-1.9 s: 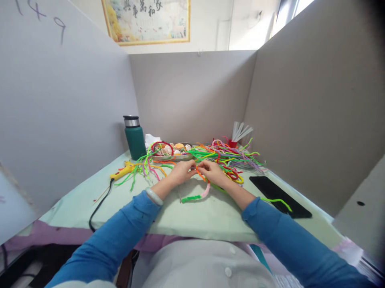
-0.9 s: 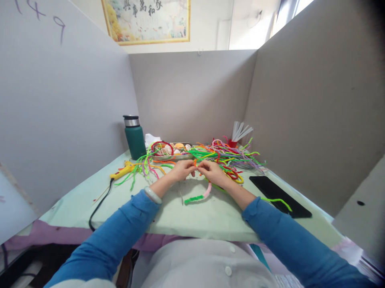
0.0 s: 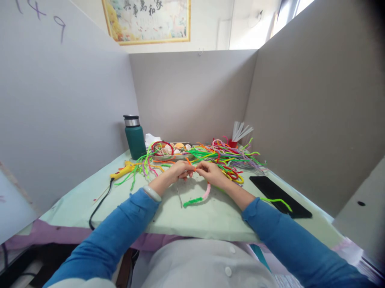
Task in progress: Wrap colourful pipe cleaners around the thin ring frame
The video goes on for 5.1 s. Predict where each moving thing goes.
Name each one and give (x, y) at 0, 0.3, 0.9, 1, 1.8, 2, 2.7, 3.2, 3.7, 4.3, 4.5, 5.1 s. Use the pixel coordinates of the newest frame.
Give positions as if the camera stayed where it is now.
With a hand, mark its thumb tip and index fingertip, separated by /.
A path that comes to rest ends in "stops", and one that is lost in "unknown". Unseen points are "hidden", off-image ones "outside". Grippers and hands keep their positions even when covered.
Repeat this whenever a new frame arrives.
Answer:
left hand: (197, 168)/(193, 174) (199, 167)/(194, 172) (196, 165)/(194, 166) (195, 166)/(196, 166) (196, 168)/(198, 167) (197, 168)/(198, 167) (197, 168)/(195, 172) (198, 168)/(194, 172) (199, 166)/(193, 172) (199, 166)/(192, 174) (199, 166)/(193, 173) (195, 170)/(195, 172)

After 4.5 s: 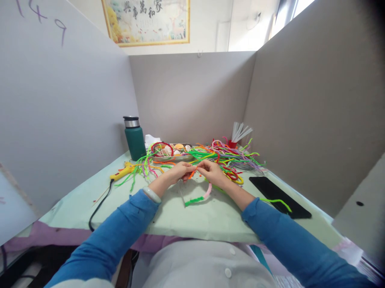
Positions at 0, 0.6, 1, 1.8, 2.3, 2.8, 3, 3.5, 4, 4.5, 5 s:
orange pipe cleaner: (193, 174) (195, 172) (195, 171) (194, 166) (194, 164) (195, 165) (195, 164) (196, 163) (194, 165) (193, 166) (197, 162)
left hand: (199, 167)/(192, 174) (195, 171)/(195, 173) (195, 173)/(197, 172) (199, 167)/(194, 174) (199, 168)/(196, 174) (199, 169)/(196, 175) (199, 168)/(195, 175) (199, 166)/(196, 174) (198, 167)/(196, 174) (197, 167)/(196, 174) (195, 166)/(193, 166)

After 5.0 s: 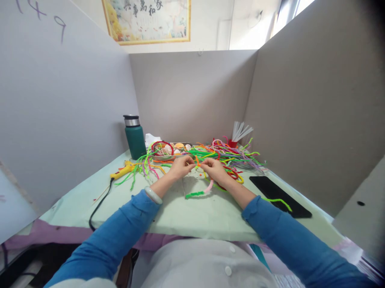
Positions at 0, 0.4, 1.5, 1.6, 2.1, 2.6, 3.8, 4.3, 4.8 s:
orange pipe cleaner: (197, 162) (198, 162) (197, 165) (197, 165) (197, 166) (197, 167) (196, 170) stops

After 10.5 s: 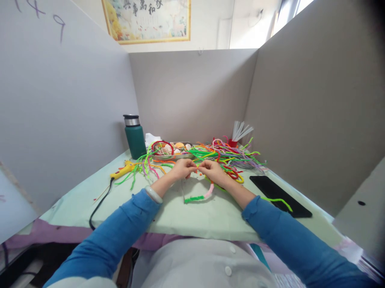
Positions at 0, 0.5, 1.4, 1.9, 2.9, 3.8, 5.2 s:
left hand: (198, 169)/(196, 170) (199, 169)/(197, 172) (199, 169)/(195, 176) (197, 172)/(196, 173) (198, 169)/(195, 175) (197, 167)/(197, 174) (195, 167)/(200, 163)

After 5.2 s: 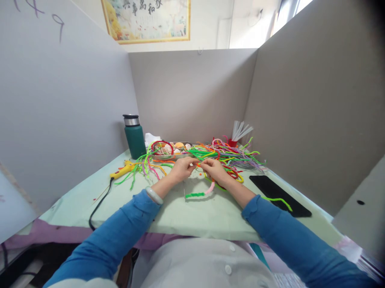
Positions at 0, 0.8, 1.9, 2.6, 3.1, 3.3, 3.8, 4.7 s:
left hand: (195, 167)/(200, 163) (195, 167)/(198, 166) (198, 169)/(195, 172) (200, 169)/(194, 173) (199, 170)/(193, 175) (199, 170)/(194, 174) (198, 167)/(194, 173) (200, 165)/(197, 173)

